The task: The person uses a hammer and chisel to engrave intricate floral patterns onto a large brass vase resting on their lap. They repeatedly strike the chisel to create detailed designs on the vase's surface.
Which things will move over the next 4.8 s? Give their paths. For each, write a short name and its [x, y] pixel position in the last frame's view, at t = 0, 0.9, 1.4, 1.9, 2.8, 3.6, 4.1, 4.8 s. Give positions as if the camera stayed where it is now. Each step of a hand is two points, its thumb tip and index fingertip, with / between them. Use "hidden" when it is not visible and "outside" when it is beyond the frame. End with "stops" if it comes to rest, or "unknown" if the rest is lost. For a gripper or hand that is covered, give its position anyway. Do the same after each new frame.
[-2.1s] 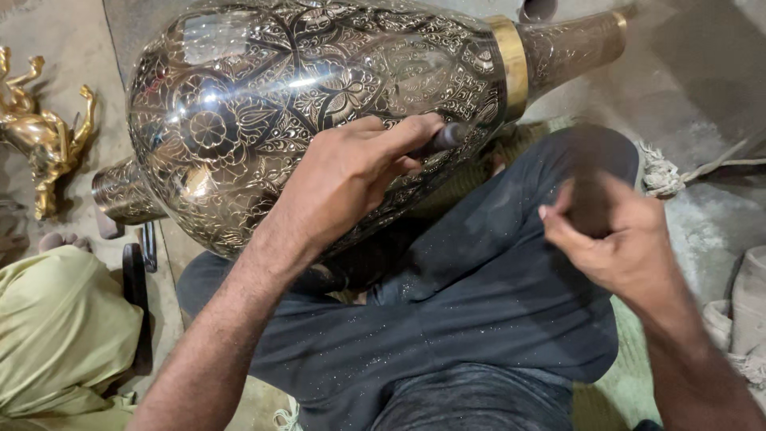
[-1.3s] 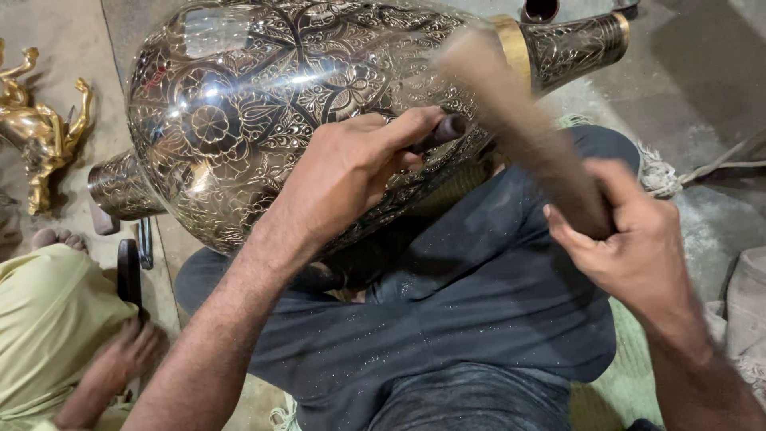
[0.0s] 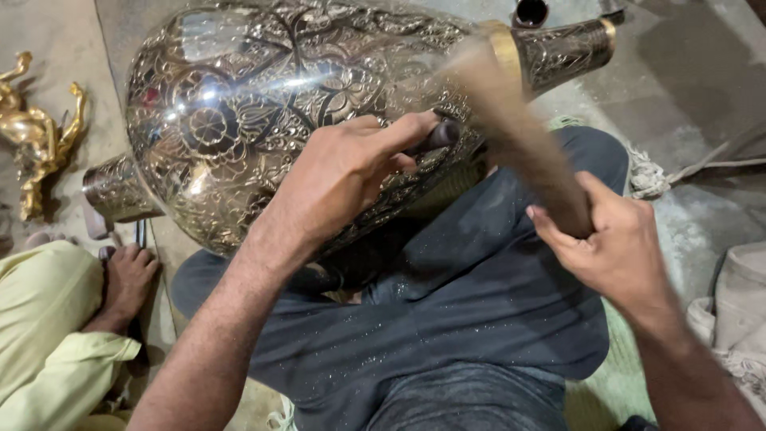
dark metal chisel: [429, 138] [426, 136] [414, 135] [411, 143] [402, 137] [397, 147] [391, 145] [448, 160]
wooden mallet stick: [524, 140] [586, 148] [629, 148] [530, 149] [592, 147] [585, 126] [614, 153] [499, 182]
left hand: [401, 153]/[432, 119] [400, 157]/[428, 118] [398, 153]/[416, 121] [398, 157]/[410, 122] [390, 149]/[401, 125] [388, 161]/[395, 131] [382, 162]/[385, 127] [425, 162]/[460, 152]
right hand: [531, 211]/[555, 202] [529, 212]/[558, 205] [514, 211]/[542, 203] [511, 202]/[540, 205] [503, 200]/[536, 178] [509, 198]/[540, 189] [509, 205]/[538, 188] [474, 254]/[487, 244]

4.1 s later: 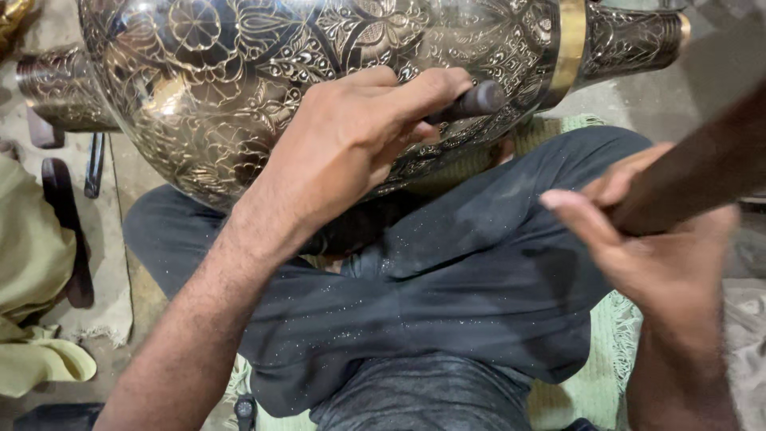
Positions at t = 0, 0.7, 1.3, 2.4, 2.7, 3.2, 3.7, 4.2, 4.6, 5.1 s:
dark metal chisel: [456, 105] [509, 138] [493, 163] [501, 123] [433, 70] [460, 94] [460, 98] [453, 107] [454, 99] [455, 106]
wooden mallet stick: [700, 168] [537, 173] [549, 201] [567, 192] [526, 141] [552, 107] [673, 101] [537, 118] [685, 109] [623, 145]
left hand: [436, 125]/[457, 81] [479, 135]/[526, 132] [458, 155]/[528, 139] [456, 123]/[503, 109] [424, 94]/[445, 29] [438, 117]/[468, 62] [434, 115]/[461, 76] [432, 122]/[464, 80] [431, 115]/[461, 79] [416, 117]/[461, 88]
right hand: [556, 203]/[593, 190] [492, 246]/[508, 237] [476, 248]/[496, 245] [479, 250]/[517, 232] [523, 232]/[550, 184] [555, 204]/[576, 167] [575, 195]/[600, 180] [563, 194]/[585, 187] [568, 194]/[590, 188] [552, 198]/[574, 192]

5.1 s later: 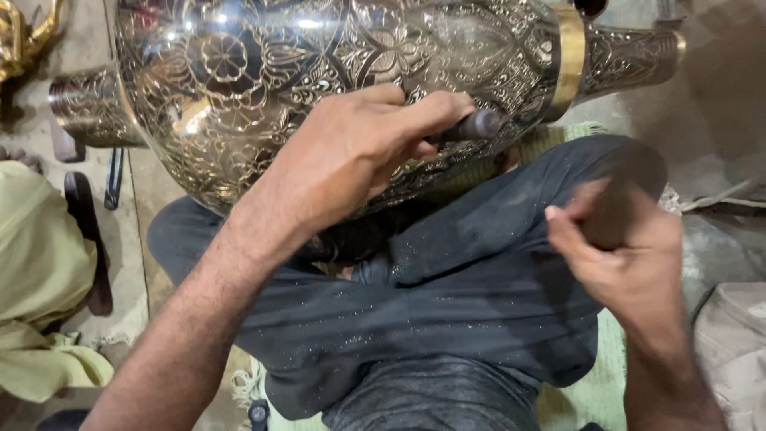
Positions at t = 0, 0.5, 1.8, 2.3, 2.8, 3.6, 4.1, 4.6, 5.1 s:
wooden mallet stick: [622, 162] [600, 161] [695, 187] [544, 152] [529, 129] [696, 179] [696, 182] [689, 189] [602, 169]
left hand: [422, 138]/[465, 112] [434, 134]/[464, 107] [430, 131]/[465, 109] [422, 137]/[462, 115] [428, 139]/[454, 106] [421, 144]/[446, 116] [414, 139]/[449, 114] [416, 139]/[450, 111] [420, 147]/[443, 110]
right hand: [555, 211]/[576, 206] [558, 209]/[590, 216] [549, 207]/[579, 208] [537, 213]/[564, 215] [546, 214]/[578, 216] [541, 210]/[573, 214] [536, 207]/[572, 196] [533, 218]/[571, 202] [535, 219]/[580, 212]

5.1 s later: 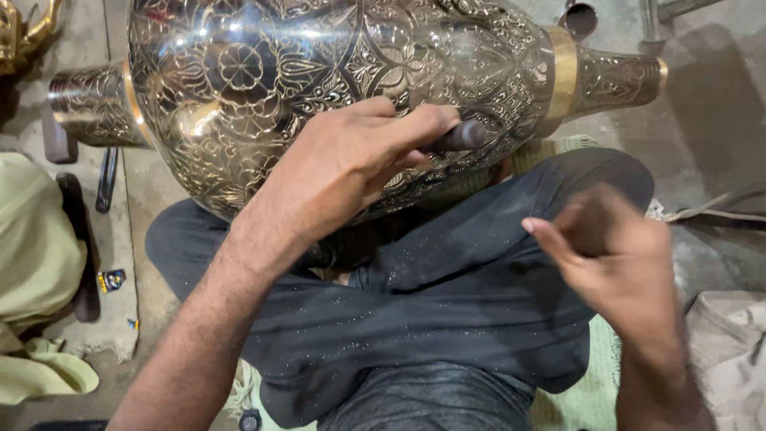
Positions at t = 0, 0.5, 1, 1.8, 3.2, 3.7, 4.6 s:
dark metal chisel: [450, 139] [439, 131] [426, 125] [424, 121] [420, 125] [425, 130] [422, 132]
wooden mallet stick: [592, 180] [526, 144] [522, 129] [529, 132] [706, 129] [589, 141] [693, 168]
left hand: [423, 154]/[447, 120] [418, 151]/[441, 111] [413, 141]/[434, 105] [417, 146]/[436, 93] [396, 151]/[427, 95] [413, 152]/[427, 105] [410, 156]/[420, 112]
right hand: [530, 226]/[572, 219] [546, 224]/[586, 212] [538, 220]/[578, 190] [563, 222]/[583, 191] [578, 189]/[594, 184] [568, 201]/[574, 181] [547, 206]/[571, 186]

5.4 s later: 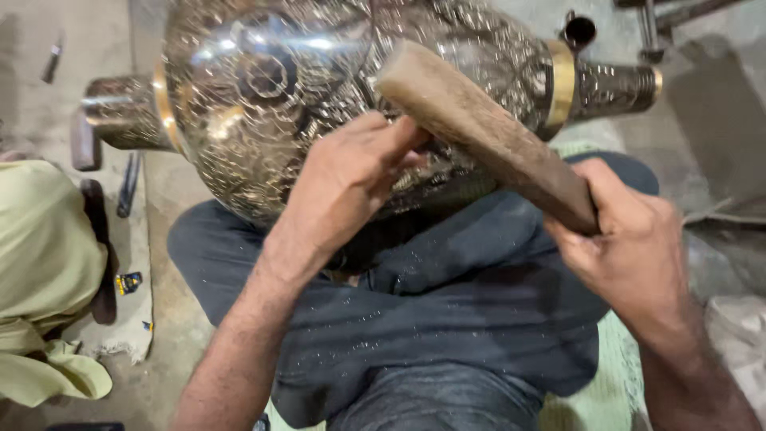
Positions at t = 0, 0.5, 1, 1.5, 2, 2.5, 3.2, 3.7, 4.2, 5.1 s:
dark metal chisel: [415, 141] [417, 143] [436, 130] [418, 142] [428, 139] [422, 137] [407, 149] [407, 150] [337, 134] [482, 174]
wooden mallet stick: [491, 138] [500, 136] [615, 149] [500, 145] [597, 166] [685, 132] [491, 126] [511, 135] [541, 100] [507, 207]
left hand: [416, 157]/[439, 116] [417, 156]/[434, 117] [407, 159]/[436, 111] [410, 162]/[430, 125] [411, 161]/[425, 118] [397, 163]/[418, 114] [408, 167]/[411, 125] [405, 166]/[407, 124] [370, 149]/[350, 105] [456, 180]/[505, 170]
right hand: [555, 210]/[580, 200] [553, 195]/[578, 192] [551, 193]/[582, 175] [547, 204]/[569, 200] [553, 196]/[575, 189] [564, 190]/[598, 160] [547, 202]/[574, 182] [556, 204]/[587, 186] [568, 192]/[602, 164] [476, 277]/[484, 263]

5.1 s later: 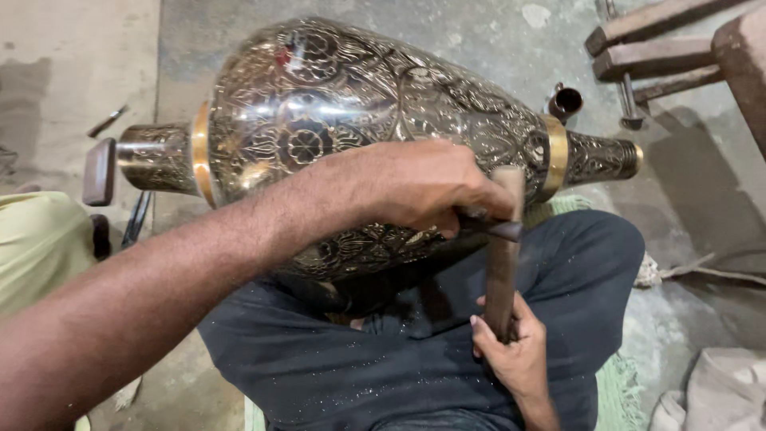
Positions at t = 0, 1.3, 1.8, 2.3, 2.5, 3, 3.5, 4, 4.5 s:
dark metal chisel: [481, 225] [468, 226] [467, 228] [479, 241] [477, 243] [473, 250] [470, 253] [476, 243] [60, 57]
wooden mallet stick: [503, 254] [617, 302] [624, 312] [533, 261] [555, 271] [526, 273] [567, 301] [618, 349] [673, 205]
left hand: [458, 229]/[501, 223] [441, 226]/[479, 215] [437, 226]/[470, 219] [456, 234]/[503, 236] [457, 232]/[510, 238] [466, 226]/[500, 243] [451, 221]/[496, 244] [462, 225]/[495, 237] [128, 100]/[88, 66]
right hand: [473, 319]/[480, 306] [479, 301]/[496, 302] [482, 297]/[500, 299] [467, 306]/[481, 304] [468, 305]/[481, 306] [461, 299]/[473, 313] [459, 295]/[476, 302] [464, 297]/[483, 306] [547, 253]/[566, 244]

